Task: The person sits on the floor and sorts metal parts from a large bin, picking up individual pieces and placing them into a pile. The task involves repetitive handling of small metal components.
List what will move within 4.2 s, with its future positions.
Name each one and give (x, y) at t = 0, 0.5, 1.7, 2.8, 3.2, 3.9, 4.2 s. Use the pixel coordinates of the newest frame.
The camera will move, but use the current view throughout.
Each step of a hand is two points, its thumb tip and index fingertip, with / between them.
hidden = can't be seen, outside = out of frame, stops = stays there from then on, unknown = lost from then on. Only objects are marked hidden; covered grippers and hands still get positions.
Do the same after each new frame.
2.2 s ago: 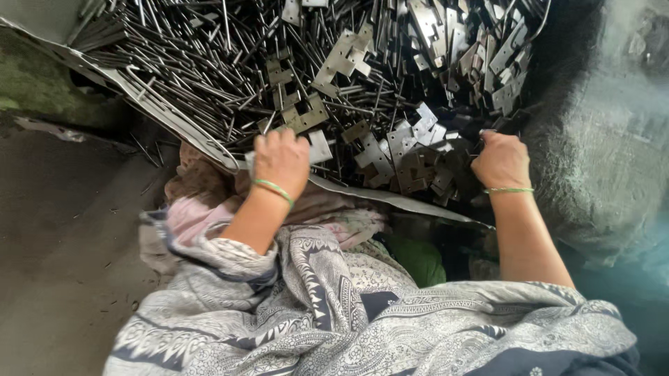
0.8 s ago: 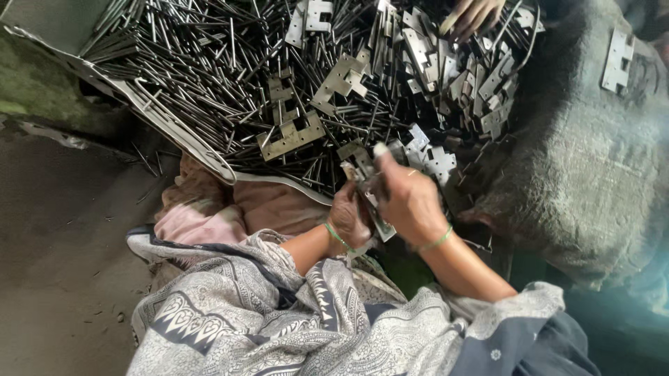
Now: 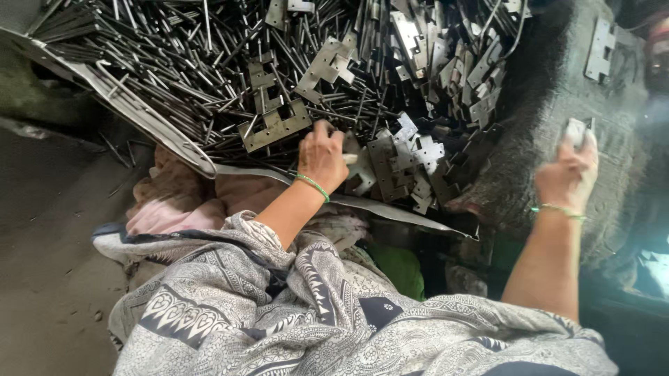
notched steel hinge plate: (574, 138) (575, 170) hidden hidden hidden hidden hidden
notched steel hinge plate: (580, 134) (581, 167) hidden hidden hidden hidden hidden
notched steel hinge plate: (358, 167) (269, 104) (403, 133) (570, 138) (570, 138) hidden hidden
notched steel hinge plate: hidden (396, 154) (420, 160) (574, 141) (574, 141) hidden hidden
notched steel hinge plate: (275, 125) (275, 125) (275, 125) (334, 82) (311, 77) stops
notched steel hinge plate: hidden hidden hidden (431, 159) (443, 155) (391, 148) (343, 146)
left hand: (353, 158)/(342, 136) (256, 72)/(264, 63) (407, 161)/(401, 148) (294, 126)/(303, 70) (312, 119)/(296, 86) (298, 90)/(280, 74) (316, 74)/(309, 68)
right hand: (559, 158)/(570, 124) (423, 158)/(412, 138) (436, 180)/(435, 146) (431, 172)/(442, 164) (450, 154)/(447, 144) (398, 163)/(406, 143) (355, 170)/(349, 142)

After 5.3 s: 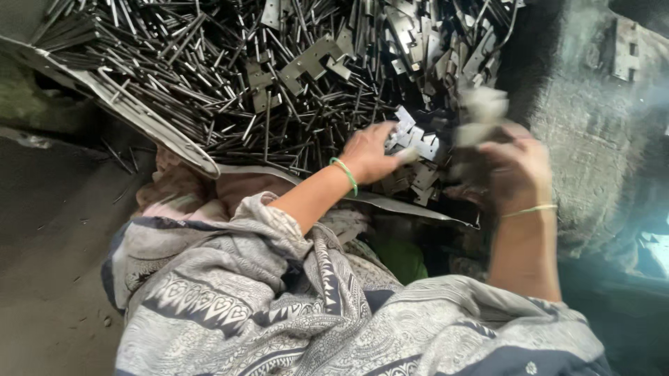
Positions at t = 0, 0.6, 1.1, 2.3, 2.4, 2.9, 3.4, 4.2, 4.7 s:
notched steel hinge plate: (481, 113) (561, 150) (561, 150) hidden hidden hidden hidden hidden hidden
notched steel hinge plate: (477, 125) (566, 152) (566, 152) hidden hidden hidden hidden hidden hidden
notched steel hinge plate: hidden (389, 168) (314, 122) (258, 104) (275, 117) (363, 113) (568, 115) (568, 135) hidden
notched steel hinge plate: hidden hidden (416, 136) (437, 138) (422, 133) (385, 134) (572, 117) (572, 137) hidden
notched steel hinge plate: (260, 87) (260, 87) (260, 87) (260, 87) (260, 87) (260, 87) (257, 79) (270, 89) (201, 95)
notched steel hinge plate: hidden hidden hidden hidden hidden hidden hidden (415, 144) (391, 133)
left hand: (405, 155)/(390, 128) (380, 165)/(380, 141) (315, 102)/(326, 90) (261, 80)/(273, 80) (278, 94)/(289, 89) (362, 136)/(345, 113) (270, 110)/(261, 96) (273, 110)/(253, 88) (204, 127)/(200, 75)
right hand: (488, 152)/(488, 130) (470, 149)/(463, 123) (417, 152)/(420, 122) (431, 143)/(427, 128) (418, 148)/(417, 122) (405, 159)/(399, 127) (562, 146)/(580, 117) (406, 178)/(395, 149) (423, 176)/(403, 145)

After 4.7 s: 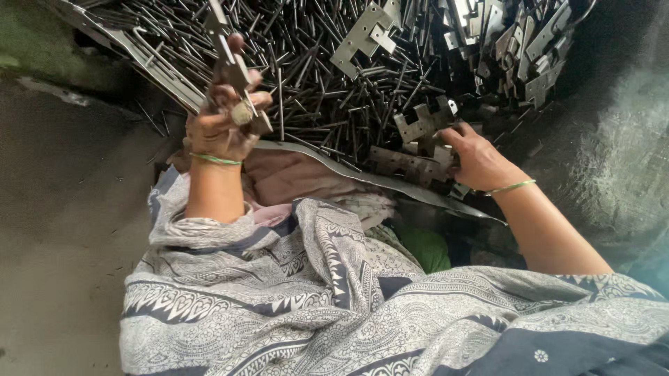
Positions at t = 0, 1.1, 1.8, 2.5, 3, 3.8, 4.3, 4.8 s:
notched steel hinge plate: (238, 71) (360, 117) (505, 118) (619, 143) (619, 143) (619, 143) (619, 143) hidden
notched steel hinge plate: (426, 123) (491, 137) (506, 137) (623, 146) (623, 146) (623, 146) (623, 146) hidden
notched steel hinge plate: hidden hidden hidden hidden hidden (375, 127) (366, 127) (353, 117)
notched steel hinge plate: hidden hidden hidden hidden hidden (443, 180) (439, 176) (464, 167)
left hand: (238, 105)/(237, 50) (369, 106)/(377, 97) (416, 157)/(423, 129) (389, 179)/(401, 161) (378, 152)/(385, 139) (373, 126)/(373, 116) (375, 124)/(370, 122) (361, 116)/(360, 110)
right hand: (456, 171)/(438, 137) (496, 165)/(497, 145) (515, 162)/(524, 139) (453, 155)/(457, 127) (440, 158)/(447, 129) (452, 199)/(454, 178) (447, 187)/(445, 174) (492, 155)/(493, 151)

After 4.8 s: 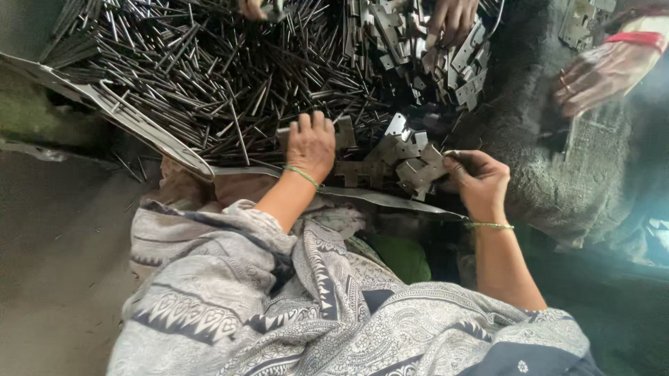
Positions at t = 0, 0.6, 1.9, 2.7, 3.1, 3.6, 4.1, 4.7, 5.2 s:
long metal tongs: (155, 131) (155, 131) (155, 131) (155, 131) (173, 138) (152, 121) (183, 134) (186, 141) (289, 143)
notched steel hinge plate: (316, 134) (294, 136) hidden (582, 135) (582, 135) (582, 135) hidden hidden hidden
notched steel hinge plate: (423, 170) (445, 110) hidden (586, 136) (586, 136) (586, 136) hidden hidden hidden
left hand: (325, 132)/(323, 126) (303, 132)/(313, 124) (118, 155)/(107, 153) (186, 162)/(178, 153) (182, 163)/(177, 152) (199, 154)/(198, 134) (212, 176)/(217, 152) (165, 186)/(182, 174) (266, 210)/(273, 193)
right hand: (449, 157)/(450, 152) (440, 161)/(439, 151) (546, 145)/(558, 117) (246, 7)/outside (349, 157)/(349, 136) (360, 159)/(358, 143) (359, 162)/(357, 147) (367, 163)/(362, 144) (324, 151)/(313, 142)

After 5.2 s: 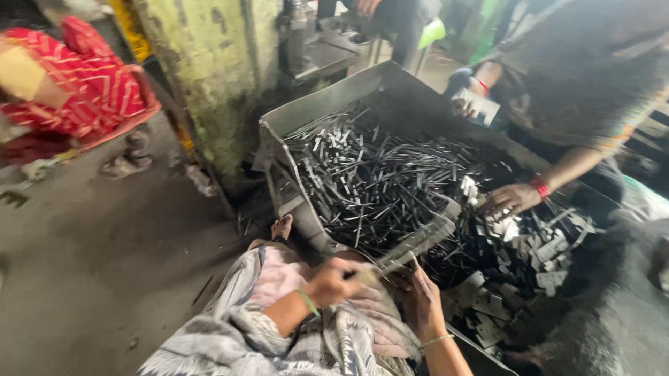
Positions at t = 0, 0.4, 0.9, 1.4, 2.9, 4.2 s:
long metal tongs: (408, 249) (452, 252) (456, 243) (439, 250) (305, 187) (489, 219)
left hand: (366, 284)/(375, 276) (379, 294)/(388, 287) (256, 228)/(270, 224) (254, 231)/(266, 230) (257, 238)/(256, 245) (255, 246)/(250, 249)
right hand: (417, 271)/(408, 262) (422, 261)/(418, 248) (446, 286)/(463, 260) (435, 292)/(453, 261) (310, 215)/(307, 190) (513, 259)/(517, 239)

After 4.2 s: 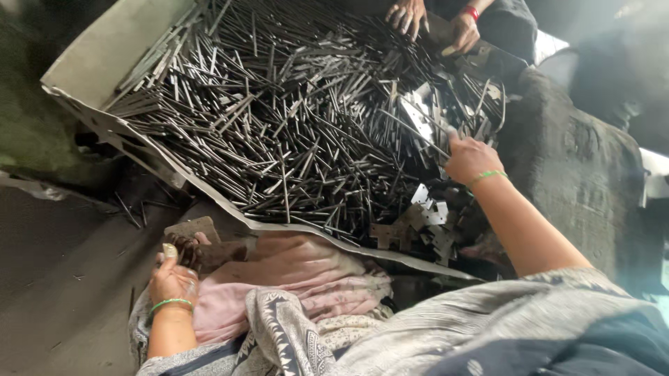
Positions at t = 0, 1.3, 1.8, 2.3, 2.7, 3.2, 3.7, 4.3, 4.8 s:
long metal tongs: (429, 131) (419, 119) (457, 217) (492, 254) (424, 164) (455, 257) (420, 172) (472, 212) (464, 207)
left hand: (171, 252)/(166, 259) (165, 239)/(171, 244) (166, 232)/(161, 228) (159, 233)/(159, 224) (158, 239)/(158, 228) (162, 236)/(163, 226) (161, 237)/(165, 228) (165, 225)/(171, 214) (167, 217)/(174, 214)
right hand: (456, 161)/(456, 134) (439, 148)/(444, 133) (501, 272)/(495, 226) (528, 308)/(533, 267) (438, 198)/(450, 168) (505, 304)/(497, 259) (434, 203)/(445, 180) (504, 267)/(500, 222) (484, 259)/(500, 230)

